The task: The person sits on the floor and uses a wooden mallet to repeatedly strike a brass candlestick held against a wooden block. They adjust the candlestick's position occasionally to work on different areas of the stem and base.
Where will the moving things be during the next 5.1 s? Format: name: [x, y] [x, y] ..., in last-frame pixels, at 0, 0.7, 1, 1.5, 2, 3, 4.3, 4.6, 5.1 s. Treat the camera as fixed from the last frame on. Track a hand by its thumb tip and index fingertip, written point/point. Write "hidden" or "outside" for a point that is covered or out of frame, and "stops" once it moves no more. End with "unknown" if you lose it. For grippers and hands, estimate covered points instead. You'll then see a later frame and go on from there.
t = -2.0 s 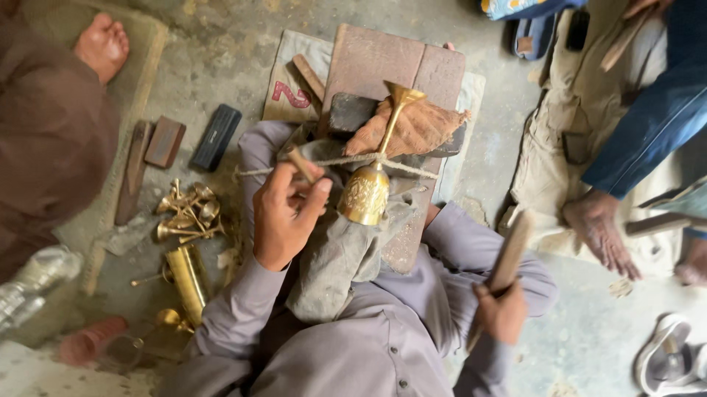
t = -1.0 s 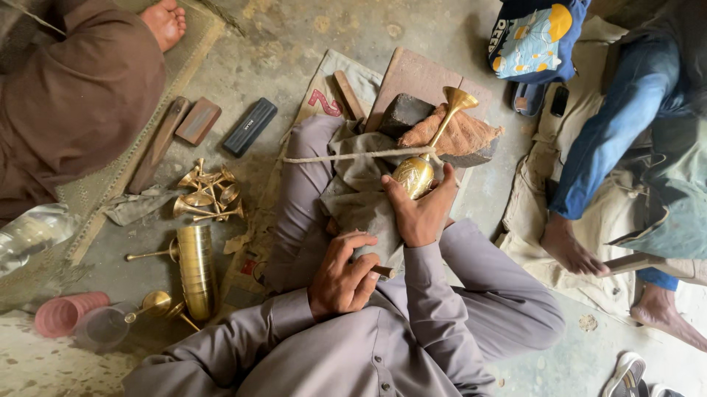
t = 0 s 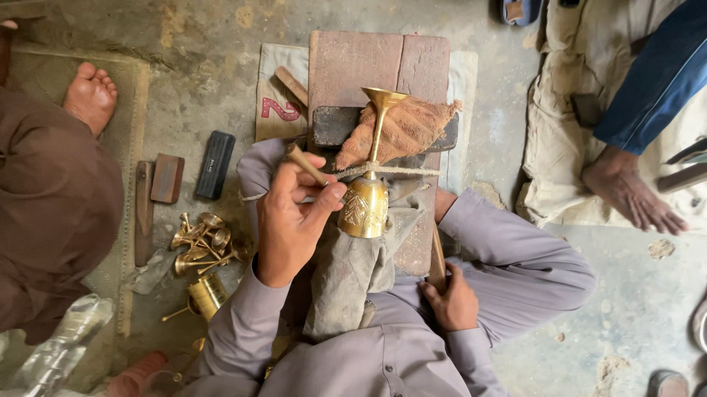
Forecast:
flat wooden mallet: [437, 268] [556, 150] [470, 65] [462, 62] [455, 69] [472, 78] [511, 197] [554, 239] [521, 244]
small metal chisel: [314, 170] [346, 157] [339, 161] [324, 170] [327, 178] [344, 180] [396, 182] [302, 233] [317, 200]
left hand: [338, 187]/[320, 166] [366, 170]/[347, 165] [362, 176]/[345, 173] [351, 179]/[333, 167] [356, 187]/[336, 176] [366, 191]/[352, 179] [398, 204]/[392, 183] [318, 196]/[307, 187] [328, 286]/[322, 270]
right hand: [422, 284]/[444, 266] [509, 205]/[545, 175] [484, 125]/[505, 75] [494, 110]/[491, 64] [446, 80]/[465, 79] [480, 89]/[477, 67] [543, 215]/[534, 188] [521, 271]/[538, 262] [503, 278]/[528, 267]

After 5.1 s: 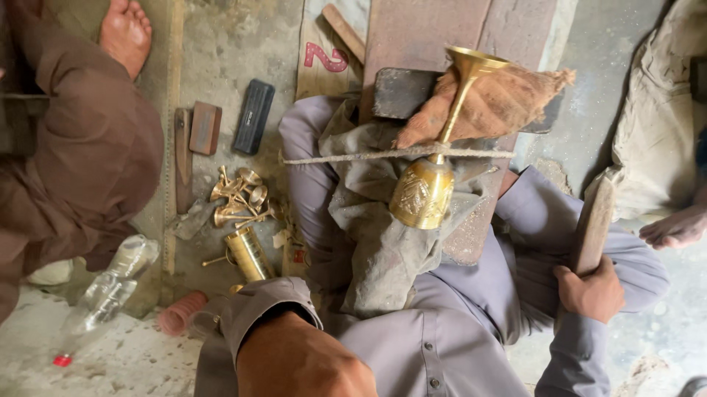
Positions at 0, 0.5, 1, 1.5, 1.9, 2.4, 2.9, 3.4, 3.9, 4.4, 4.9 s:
flat wooden mallet: [591, 237] [596, 236] [602, 242] [664, 64] [612, 107] [664, 196] [694, 206] [669, 199] [682, 140] [625, 117] [610, 97]
small metal chisel: [393, 202] [408, 165] [422, 131] [436, 138] [455, 146] [506, 181] [494, 179] [482, 150] [497, 167] [472, 143] [440, 145]
left hand: [397, 300]/[390, 280] [403, 323]/[398, 298] [448, 155]/[419, 136] [455, 160]/[432, 141] [467, 175]/[454, 136] [483, 208]/[519, 169] [477, 197]/[503, 168] [479, 187]/[483, 140] [479, 188]/[489, 160] [478, 176]/[476, 135] [461, 169]/[434, 157]
right hand: [558, 269]/[591, 261] [562, 267]/[598, 257] [571, 256]/[597, 246] [634, 111]/[641, 62] [668, 128]/[655, 76] [623, 216]/[658, 195] [624, 226]/[651, 214] [644, 236]/[663, 215] [635, 180]/[652, 157] [653, 140]/[637, 106] [637, 75]/[643, 75]

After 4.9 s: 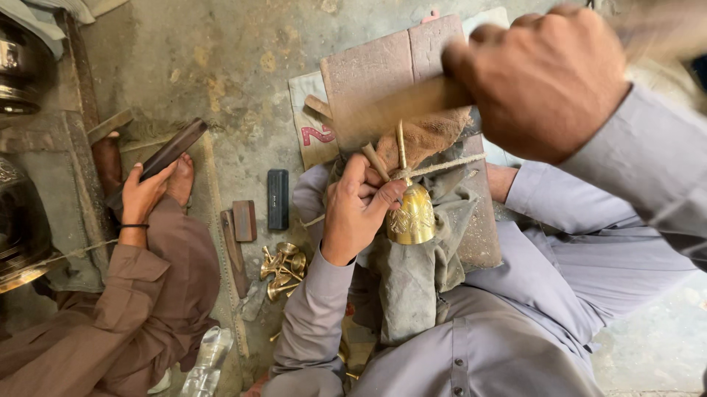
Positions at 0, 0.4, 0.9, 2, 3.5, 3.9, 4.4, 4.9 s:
flat wooden mallet: [464, 88] [474, 105] [465, 59] [558, 163] [491, 112] [543, 157] [592, 155] [517, 110]
small metal chisel: [380, 168] [375, 169] [382, 166] [440, 177] [386, 177] [430, 177] [427, 174] [404, 177]
left hand: [403, 180]/[382, 178] [399, 169]/[380, 171] [405, 177]/[385, 169] [433, 197]/[441, 164] [407, 188]/[389, 184] [433, 199]/[422, 170] [428, 199]/[420, 168] [417, 198]/[395, 179]
right hand: [470, 67]/[479, 64] [489, 101]/[497, 71] [523, 75]/[496, 36] [592, 181]/[586, 146] [530, 109]/[511, 84] [580, 176]/[566, 145] [574, 174]/[593, 152] [541, 134]/[536, 99]

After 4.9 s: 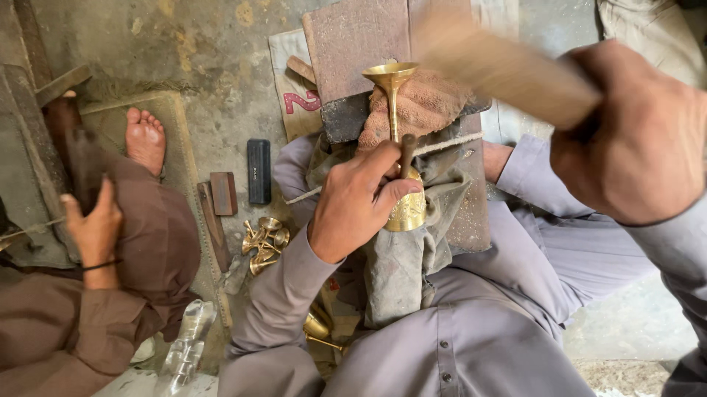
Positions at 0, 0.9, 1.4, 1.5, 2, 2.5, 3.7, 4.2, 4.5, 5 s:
flat wooden mallet: [541, 86] [490, 135] [427, 148] [439, 136] [500, 48] [507, 90] [421, 189] [459, 226] [471, 228] [474, 207]
small metal chisel: [405, 160] hidden hidden hidden [383, 142] [397, 152] hidden [362, 201] [357, 205] [378, 185]
left hand: [419, 184]/[395, 163] [389, 182]/[367, 180] [384, 194]/[367, 179] [383, 182]/[368, 183] [400, 164]/[376, 141] [407, 171]/[390, 144] [384, 190]/[370, 185] [384, 189]/[369, 183] [384, 188]/[369, 179] [391, 192]/[375, 179]
right hand: [567, 115]/[567, 73] [552, 118]/[521, 75] [466, 119]/[449, 79] [470, 102]/[464, 79] [561, 67]/[533, 30] [568, 95]/[542, 60] [431, 140]/[425, 114] [477, 179]/[468, 153] [496, 178]/[483, 152] [496, 158]/[473, 138]

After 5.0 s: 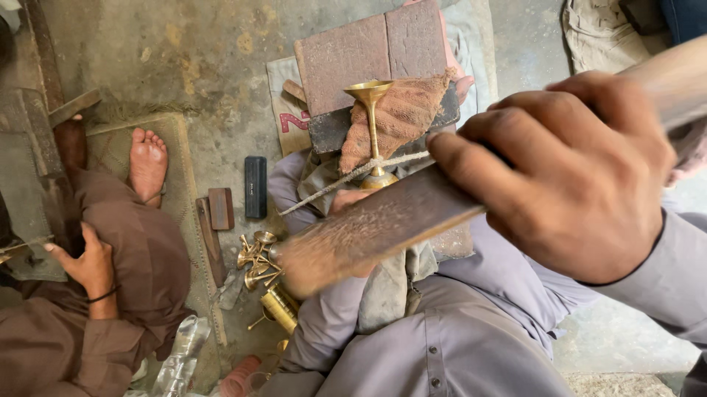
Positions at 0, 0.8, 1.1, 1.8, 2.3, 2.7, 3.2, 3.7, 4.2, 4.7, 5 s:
flat wooden mallet: [453, 193] [558, 104] [550, 123] [537, 109] [531, 65] [515, 78] [536, 83] [535, 75] [597, 142] [633, 221] [639, 229]
small metal chisel: [372, 190] [412, 150] [402, 148] [421, 136] [395, 148] [376, 162] [404, 141] [404, 142] [331, 174] [272, 230] [283, 249]
left hand: [384, 196]/[369, 184] [422, 175]/[400, 152] [414, 172]/[391, 153] [421, 165]/[411, 135] [413, 168]/[389, 153] [401, 169]/[376, 169] [417, 165]/[397, 147] [418, 162]/[397, 149] [349, 180]/[336, 162] [289, 232]/[274, 220] [303, 253]/[287, 238]
right hand: [471, 149]/[449, 130] [576, 118]/[581, 90] [594, 133]/[578, 98] [555, 121]/[539, 93] [541, 86]/[535, 65] [539, 90]/[524, 58] [556, 106]/[541, 67] [545, 103]/[540, 56] [594, 180]/[618, 166] [593, 227]/[596, 228] [595, 237]/[600, 239]

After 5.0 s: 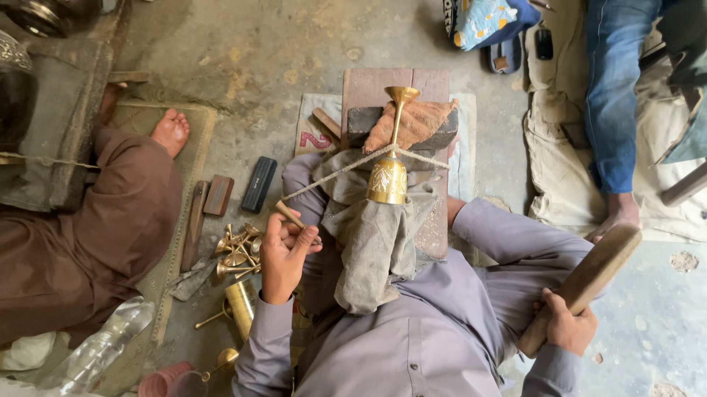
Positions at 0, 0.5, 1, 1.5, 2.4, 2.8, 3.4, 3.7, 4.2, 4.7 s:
flat wooden mallet: [581, 287] [579, 299] [579, 165] [489, 114] [471, 145] [475, 141] [467, 140] [484, 106] [474, 136] [481, 137]
small metal chisel: [296, 221] [355, 173] [415, 148] [421, 138] [417, 144] [417, 144] [415, 148] [415, 144] [413, 149] [413, 142]
left hand: [312, 226]/[301, 215] [370, 185]/[363, 166] [418, 163]/[407, 152] [425, 155]/[415, 146] [425, 155]/[416, 149] [426, 154]/[419, 147] [424, 155]/[418, 149] [423, 157]/[419, 150] [422, 159]/[418, 150] [420, 152]/[417, 142]
right hand: [548, 290]/[552, 295] [548, 300]/[550, 308] [537, 207]/[554, 194] [503, 140]/[499, 115] [504, 154]/[494, 144] [508, 156]/[497, 138] [497, 146]/[496, 135] [495, 136]/[500, 116] [493, 141]/[493, 133] [511, 144]/[505, 134]

